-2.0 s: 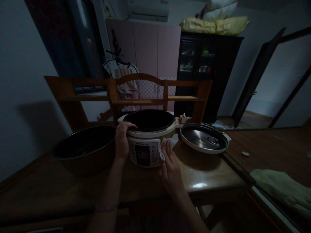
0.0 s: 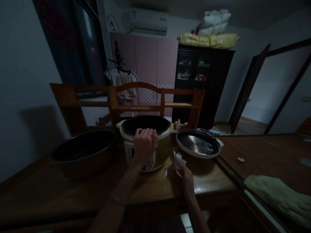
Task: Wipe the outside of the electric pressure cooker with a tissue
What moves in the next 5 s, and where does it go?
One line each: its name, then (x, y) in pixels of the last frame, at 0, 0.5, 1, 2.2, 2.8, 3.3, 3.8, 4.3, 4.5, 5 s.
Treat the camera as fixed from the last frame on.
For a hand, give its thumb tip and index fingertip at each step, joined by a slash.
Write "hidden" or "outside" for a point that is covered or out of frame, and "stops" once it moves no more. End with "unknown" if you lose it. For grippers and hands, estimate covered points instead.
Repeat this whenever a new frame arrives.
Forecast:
white tissue: (178, 161) (179, 161) (179, 161) (177, 160) (169, 147) (169, 152) (168, 156) (168, 151) (168, 149) (176, 151)
left hand: (154, 132)/(155, 138) (151, 133)/(151, 138) (135, 133)/(140, 136) (123, 134)/(136, 134) (125, 134)/(139, 134) stops
right hand: (181, 164)/(176, 163) (182, 164)/(177, 163) (183, 164)/(178, 163) (179, 163)/(175, 161) (167, 151)/(165, 143) (166, 157)/(164, 150) (165, 162)/(161, 158) unknown

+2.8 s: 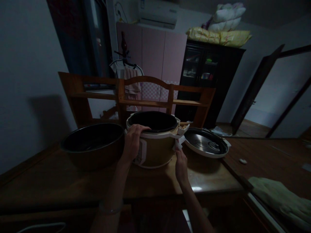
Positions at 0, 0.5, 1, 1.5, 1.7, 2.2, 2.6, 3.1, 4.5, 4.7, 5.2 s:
white tissue: (179, 144) (178, 149) (177, 153) (177, 148) (177, 146) (185, 148) (184, 149) (187, 149) (177, 142) (173, 147) (182, 140)
right hand: (177, 148)/(175, 140) (175, 154)/(172, 147) (174, 159)/(169, 154) unknown

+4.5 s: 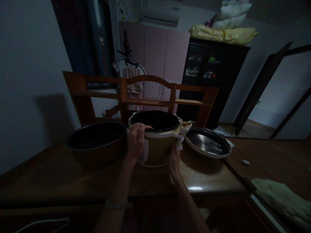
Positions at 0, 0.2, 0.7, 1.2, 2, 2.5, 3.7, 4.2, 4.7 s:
white tissue: (179, 142) (175, 147) (184, 140) (172, 149) (155, 146) (152, 160) (145, 161) (148, 165) (154, 169)
right hand: (174, 143)/(180, 136) (169, 148)/(181, 139) (182, 139)/(177, 133) (163, 153)/(174, 143) (150, 159)/(147, 143) (157, 170)/(149, 161) (152, 169)/(143, 159) (156, 172)/(145, 163) (161, 174)/(149, 169)

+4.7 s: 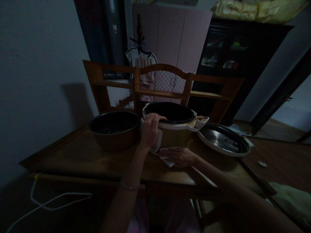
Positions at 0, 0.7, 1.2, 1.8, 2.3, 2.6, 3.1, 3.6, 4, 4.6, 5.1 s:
white tissue: (166, 159) (177, 158) (183, 155) (186, 154) (196, 144) (192, 146) (185, 154) (169, 157) (153, 160) (193, 139) (188, 141)
right hand: (172, 164)/(161, 158) (183, 162)/(173, 160) (189, 160)/(179, 158) (192, 160)/(182, 158) (200, 153)/(195, 142) (194, 145)/(187, 143) (183, 158)/(179, 148) unknown

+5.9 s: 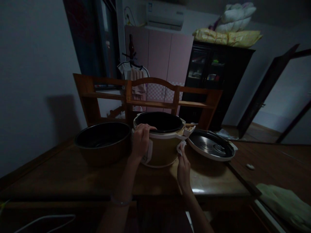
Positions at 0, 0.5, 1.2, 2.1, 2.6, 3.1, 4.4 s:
white tissue: (181, 148) (181, 147) (183, 146) (181, 149) (180, 155) hidden (157, 143)
right hand: (181, 154)/(181, 144) (180, 153)/(181, 141) (184, 147)/(178, 144) (179, 155)/(179, 146) (179, 159)/(175, 155) unknown

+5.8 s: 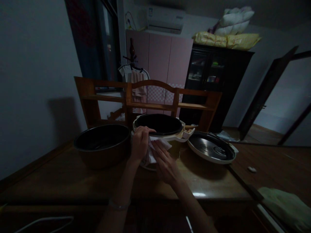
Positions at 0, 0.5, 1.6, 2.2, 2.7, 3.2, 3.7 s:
white tissue: (157, 148) (162, 151) (169, 155) (175, 145) (188, 148) (191, 142) (191, 139)
right hand: (158, 162)/(151, 147) (165, 164)/(157, 150) (172, 167)/(169, 152) (177, 158)/(175, 144) (189, 161)/(187, 147) (193, 145)/(194, 135) (192, 142)/(193, 132)

